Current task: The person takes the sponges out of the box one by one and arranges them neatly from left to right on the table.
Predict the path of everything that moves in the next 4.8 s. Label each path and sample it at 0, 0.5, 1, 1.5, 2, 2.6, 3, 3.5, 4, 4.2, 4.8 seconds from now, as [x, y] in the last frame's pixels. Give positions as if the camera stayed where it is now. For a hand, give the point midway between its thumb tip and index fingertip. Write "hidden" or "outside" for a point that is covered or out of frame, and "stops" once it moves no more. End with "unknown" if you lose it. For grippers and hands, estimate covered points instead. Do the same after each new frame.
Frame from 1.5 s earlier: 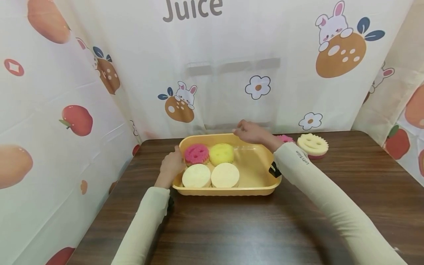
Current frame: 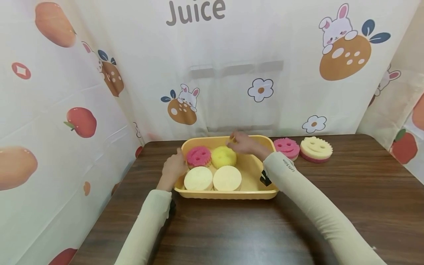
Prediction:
right hand: [229, 142] [226, 144] [224, 146] [225, 149] [225, 150] [225, 150] [224, 150] [223, 150] [224, 149] stops

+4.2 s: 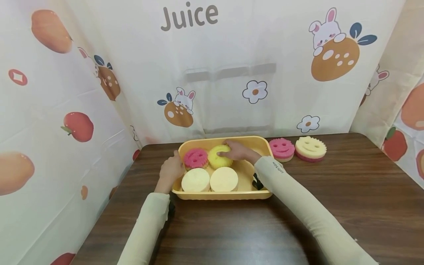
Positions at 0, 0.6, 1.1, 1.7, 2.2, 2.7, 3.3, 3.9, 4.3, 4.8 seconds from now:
bright yellow scrub sponge: [220, 156] [220, 156] [221, 156] [224, 153] [226, 147] [231, 143] [237, 139] [245, 134] [254, 133] [262, 132]
right hand: [220, 150] [221, 147] [222, 147] [225, 143] [228, 137] [232, 133] [240, 129] [250, 124] [258, 122] [268, 122]

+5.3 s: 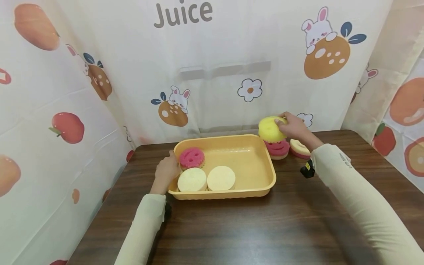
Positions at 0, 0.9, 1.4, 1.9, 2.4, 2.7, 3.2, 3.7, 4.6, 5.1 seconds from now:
bright yellow scrub sponge: [272, 129] [289, 129] [298, 132] [305, 133] [312, 133] [320, 131] [328, 133] [331, 135] [333, 139] [331, 142]
right hand: [279, 118] [298, 119] [308, 120] [318, 123] [326, 123] [334, 124] [344, 125] [348, 128] [349, 132] [347, 134]

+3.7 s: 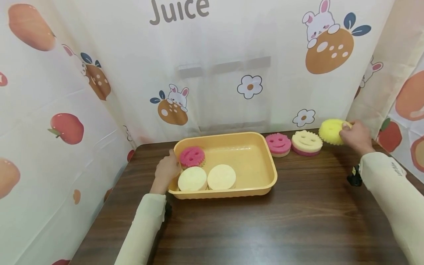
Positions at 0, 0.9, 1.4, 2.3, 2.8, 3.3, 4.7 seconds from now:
bright yellow scrub sponge: [333, 132] [335, 136] [333, 139] [333, 142] [333, 142] stops
right hand: [352, 124] [353, 128] [351, 130] [352, 132] [354, 133] [352, 132] [321, 121]

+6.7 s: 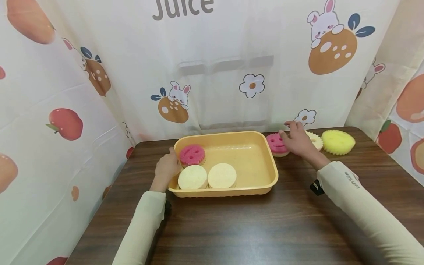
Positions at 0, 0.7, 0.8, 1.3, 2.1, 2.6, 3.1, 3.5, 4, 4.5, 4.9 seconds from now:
right hand: [285, 127] [274, 130] [273, 130] [266, 134] [256, 140] [247, 146] [240, 152] [234, 157] [229, 162] [226, 167] [226, 169]

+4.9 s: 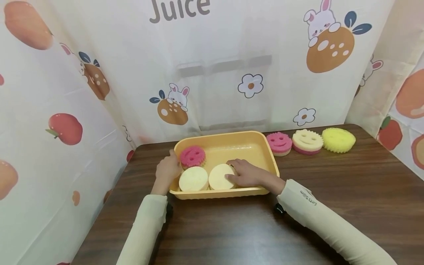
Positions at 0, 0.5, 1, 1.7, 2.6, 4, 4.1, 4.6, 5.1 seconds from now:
round cream sponge: [223, 177] [222, 177] [222, 177] [222, 177] [221, 177] [225, 175] [225, 175] [227, 172] [230, 170]
right hand: [227, 170] [227, 172] [226, 172] [225, 173] [226, 172] [228, 168] [228, 168] [230, 165] [233, 160]

